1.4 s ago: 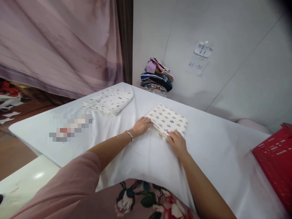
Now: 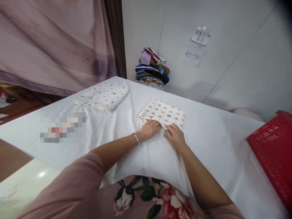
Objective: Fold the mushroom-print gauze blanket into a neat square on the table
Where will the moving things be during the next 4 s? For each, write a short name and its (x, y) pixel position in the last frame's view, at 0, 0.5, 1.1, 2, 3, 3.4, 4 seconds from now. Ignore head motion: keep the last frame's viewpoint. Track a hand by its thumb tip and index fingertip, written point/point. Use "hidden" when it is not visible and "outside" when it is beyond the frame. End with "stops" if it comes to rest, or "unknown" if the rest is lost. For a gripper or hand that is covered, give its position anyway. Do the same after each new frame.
white mushroom-print gauze blanket: (163, 116) (162, 116) (160, 116) (162, 114) (162, 114) (167, 122) (168, 123)
left hand: (159, 128)/(160, 128) (161, 128)/(164, 127) (161, 130)/(163, 131) (159, 127)/(161, 127) (143, 116)/(142, 112) (150, 127)/(149, 127) (159, 121)/(157, 113)
right hand: (167, 130)/(164, 127) (176, 119)/(173, 117) (168, 116)/(168, 112) (164, 126)/(162, 122) (164, 131)/(161, 127) (181, 126)/(183, 122) (185, 128)/(187, 123)

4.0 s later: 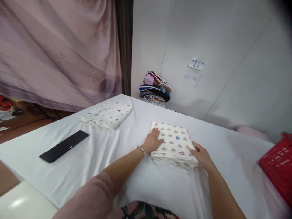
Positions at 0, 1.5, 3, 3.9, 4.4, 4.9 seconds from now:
white mushroom-print gauze blanket: (172, 142) (184, 145) (178, 142) (175, 160) (177, 159) (179, 149)
left hand: (163, 140)/(161, 132) (158, 134)/(157, 127) (159, 132)/(160, 128) (142, 151)/(144, 146) (123, 151)/(127, 149) (158, 149)/(159, 141)
right hand: (191, 149)/(192, 142) (173, 160)/(169, 150) (173, 167)/(167, 156) (175, 178)/(170, 168) (168, 170)/(165, 159) (183, 167)/(180, 157)

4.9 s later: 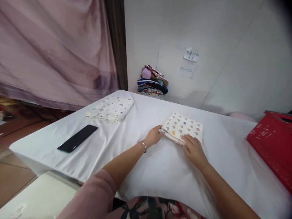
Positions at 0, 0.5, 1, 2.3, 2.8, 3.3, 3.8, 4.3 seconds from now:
black smartphone: (78, 138) (78, 138) (78, 138) (78, 138) (81, 137) (88, 141) (136, 131) (144, 134)
left hand: (163, 133)/(163, 127) (162, 130)/(165, 127) (162, 130)/(163, 126) (161, 130)/(160, 125) (88, 137)/(80, 132) (98, 137)/(83, 131) (142, 124)/(135, 121) (141, 123)/(142, 124)
right hand: (186, 145)/(182, 138) (191, 147)/(189, 141) (190, 147)/(187, 141) (190, 152)/(189, 144) unknown

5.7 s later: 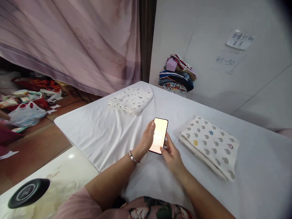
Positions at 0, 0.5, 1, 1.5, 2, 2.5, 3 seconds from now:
black smartphone: (158, 136) (160, 138) (160, 141) (157, 139) (141, 134) (99, 125) (91, 122)
left hand: (155, 123)/(159, 122) (155, 125)/(160, 123) (157, 126)/(162, 125) (153, 124)/(158, 123) (138, 118)/(144, 119) (103, 109)/(107, 116) (99, 110)/(95, 119)
right hand: (162, 148)/(166, 132) (158, 153)/(156, 144) (165, 145)/(165, 134) (169, 143)/(174, 130) (167, 146)/(168, 134) (165, 148)/(166, 139) (165, 151)/(164, 142)

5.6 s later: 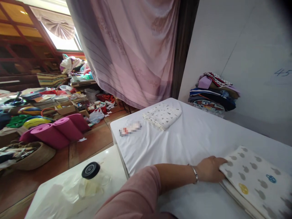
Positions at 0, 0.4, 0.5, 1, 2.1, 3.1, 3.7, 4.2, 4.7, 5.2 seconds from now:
white mushroom-print gauze blanket: (260, 182) (279, 204) (282, 203) (286, 207) (235, 159) (239, 158) (241, 159) (240, 158) stops
left hand: (229, 177)/(231, 162) (230, 198)/(236, 180) (229, 194)/(237, 179) (243, 169)/(231, 165) (211, 142)/(204, 139) (200, 152)/(207, 154) (206, 159)/(213, 155) (207, 158)/(212, 157) (202, 157)/(216, 153) (203, 156)/(216, 155)

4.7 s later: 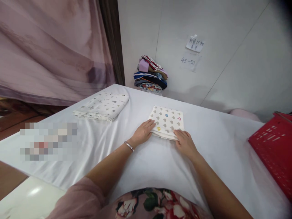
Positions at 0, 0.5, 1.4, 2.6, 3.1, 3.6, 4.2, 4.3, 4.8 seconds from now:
left hand: (149, 131)/(156, 125) (149, 130)/(156, 125) (152, 119)/(158, 115) (163, 139)/(164, 127) (163, 139)/(164, 129) (163, 140)/(164, 129) (163, 141)/(164, 128) (163, 140)/(164, 129) (161, 138)/(164, 128)
right hand: (179, 139)/(172, 131) (183, 139)/(175, 134) (186, 124)/(180, 118) (167, 132)/(167, 122) (167, 122)/(168, 116) (165, 115)/(168, 109) (151, 114)/(153, 109) (152, 114)/(154, 110) (175, 112)/(175, 110)

